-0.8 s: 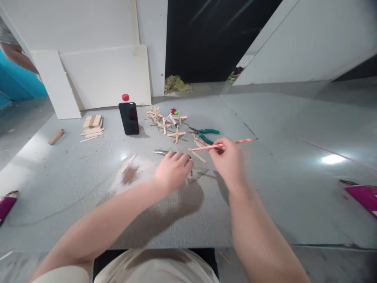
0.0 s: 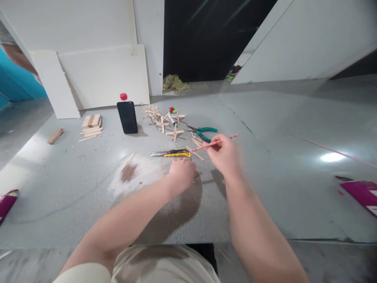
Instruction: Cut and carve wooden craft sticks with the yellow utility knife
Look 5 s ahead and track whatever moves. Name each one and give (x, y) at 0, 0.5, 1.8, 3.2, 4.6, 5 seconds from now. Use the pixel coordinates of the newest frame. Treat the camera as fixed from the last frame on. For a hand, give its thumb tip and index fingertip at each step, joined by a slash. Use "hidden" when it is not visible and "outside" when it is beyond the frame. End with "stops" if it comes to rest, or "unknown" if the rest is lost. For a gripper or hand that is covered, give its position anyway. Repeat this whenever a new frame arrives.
pink pencil: (214, 143) (211, 144) (165, 170) (169, 174) (180, 166) (177, 169)
right hand: (201, 142)/(211, 146) (200, 144)/(209, 147) (159, 175)/(162, 174) (165, 174)/(161, 178) (165, 170)/(163, 168) (164, 170)/(165, 169)

